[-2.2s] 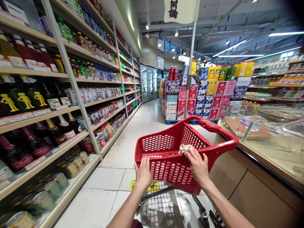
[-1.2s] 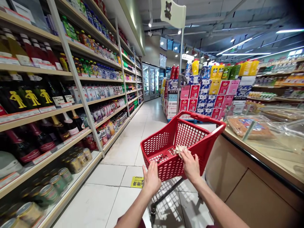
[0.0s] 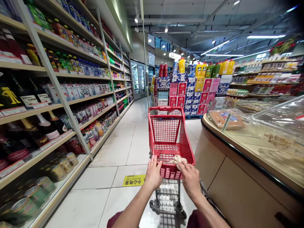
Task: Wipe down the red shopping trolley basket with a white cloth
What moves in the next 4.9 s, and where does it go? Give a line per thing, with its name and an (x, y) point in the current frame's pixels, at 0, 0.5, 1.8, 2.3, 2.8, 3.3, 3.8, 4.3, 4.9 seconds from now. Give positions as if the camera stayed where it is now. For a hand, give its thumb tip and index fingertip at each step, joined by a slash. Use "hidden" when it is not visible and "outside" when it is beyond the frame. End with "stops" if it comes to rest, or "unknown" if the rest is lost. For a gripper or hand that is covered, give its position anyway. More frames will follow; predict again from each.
red shopping trolley: (168, 146) (165, 145) (156, 155) (154, 156) (156, 158) (156, 159) (156, 155) stops
white cloth: (179, 160) (168, 160) (162, 179) (144, 179) (151, 179) (159, 178) (167, 178) (150, 183) (157, 188)
left hand: (158, 176)/(162, 161) (154, 176)/(157, 161) (139, 181)/(143, 168) (132, 189)/(137, 168) (148, 173)/(149, 154) (139, 156)/(137, 141) (142, 183)/(146, 167) (137, 185)/(142, 167) (138, 185)/(142, 167)
right hand: (180, 170)/(174, 163) (171, 169)/(166, 161) (170, 188)/(162, 182) (148, 186)/(143, 182) unknown

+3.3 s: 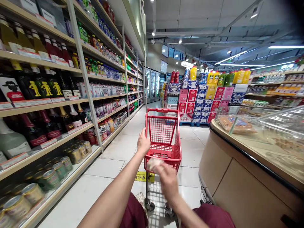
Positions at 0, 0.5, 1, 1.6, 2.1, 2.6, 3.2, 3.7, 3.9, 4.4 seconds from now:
white cloth: (163, 165) (170, 165) (155, 167) (160, 173) (168, 161) (173, 155) (159, 155) (174, 154) (162, 155) (162, 154)
left hand: (148, 140)/(147, 129) (148, 165)/(152, 154) (144, 166)/(149, 153) (145, 166)/(149, 153) (150, 167)/(155, 155) (151, 165)/(155, 156) (146, 169)/(152, 155) (147, 171)/(154, 156) (146, 172)/(153, 157) (144, 171)/(149, 156)

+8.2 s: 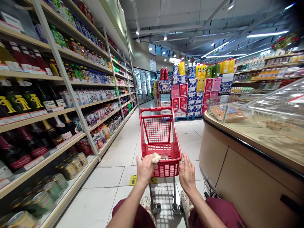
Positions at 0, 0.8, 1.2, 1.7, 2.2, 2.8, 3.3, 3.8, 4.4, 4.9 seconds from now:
red shopping trolley: (160, 145) (160, 145) (160, 145) (159, 145) (159, 145) (160, 146) (160, 146) (160, 145) (159, 147) (153, 147)
white cloth: (156, 158) (169, 159) (168, 159) (164, 159) (155, 158) (162, 159) (164, 159) (154, 158) (171, 163) (177, 160)
left hand: (154, 162)/(157, 157) (163, 161)/(167, 159) (162, 161)/(166, 158) (158, 160)/(162, 159) (156, 160)/(159, 158) (156, 162)/(160, 158) (158, 162)/(162, 158) (151, 160)/(154, 159) (166, 165)/(169, 163) (169, 159)/(171, 159)
right hand: (181, 163)/(182, 153) (176, 165)/(176, 157) (174, 166)/(174, 158) (173, 164)/(173, 156) (174, 165)/(173, 156) (168, 167)/(166, 158) (169, 168)/(166, 160) (167, 169)/(165, 161) (187, 161)/(184, 155) (184, 158)/(181, 156)

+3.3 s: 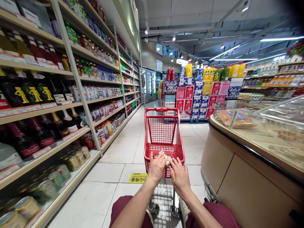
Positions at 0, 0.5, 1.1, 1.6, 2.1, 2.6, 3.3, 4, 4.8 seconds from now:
red shopping trolley: (163, 146) (163, 146) (162, 147) (156, 146) (157, 150) (159, 151) (159, 152) (158, 153) (159, 150)
white cloth: (166, 159) (156, 158) (173, 165) (180, 162) (175, 157) (157, 149) (142, 142) (154, 147) (158, 152)
left hand: (160, 162)/(165, 159) (154, 159)/(157, 159) (169, 166)/(172, 164) (172, 159)/(174, 160) (168, 156)/(170, 158) (152, 149)/(157, 148) (136, 144)/(141, 141) (148, 147)/(151, 145) (145, 154)/(143, 142)
right hand: (171, 168)/(169, 161) (169, 170)/(167, 161) (190, 163)/(187, 157) (187, 160)/(184, 158) (190, 165)/(189, 160) (194, 160)/(195, 155) (175, 157)/(176, 152) (159, 153)/(156, 145) (166, 153)/(159, 147)

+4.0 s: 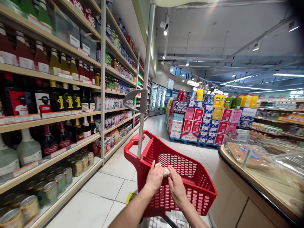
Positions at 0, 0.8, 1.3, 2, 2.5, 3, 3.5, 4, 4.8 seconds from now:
white cloth: (166, 172) (169, 177) (200, 181) (177, 174) (203, 182) (193, 178) (172, 174) (165, 173) (147, 162)
left hand: (160, 171)/(163, 169) (156, 177)/(156, 163) (156, 177)/(156, 164) (155, 177)/(156, 164) (152, 177)/(155, 163) (147, 174)/(149, 160) (147, 175)/(149, 161) (148, 175)/(150, 161) (135, 168)/(139, 156)
right hand: (170, 180)/(167, 169) (177, 180)/(170, 172) (200, 183)/(199, 178) (186, 184)/(182, 176) (201, 188)/(197, 180) (193, 184)/(190, 178) (180, 181)/(176, 174) (174, 181)/(169, 172) (152, 166)/(148, 158)

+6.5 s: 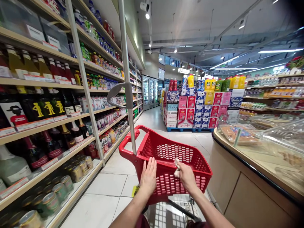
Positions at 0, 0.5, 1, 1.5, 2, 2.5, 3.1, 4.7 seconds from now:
red shopping trolley: (165, 168) (166, 167) (165, 166) (165, 166) (164, 167) (164, 166) (166, 164) (166, 160)
white cloth: (177, 168) (176, 167) (189, 162) (196, 165) (188, 163) (187, 163) (201, 162) (209, 163)
right hand: (185, 171)/(178, 163) (185, 172)/(178, 164) (187, 168)/(184, 161) (197, 172)/(192, 164) (188, 168)/(184, 161) (194, 173)/(187, 163) (196, 168)/(190, 159) (205, 169)/(197, 160)

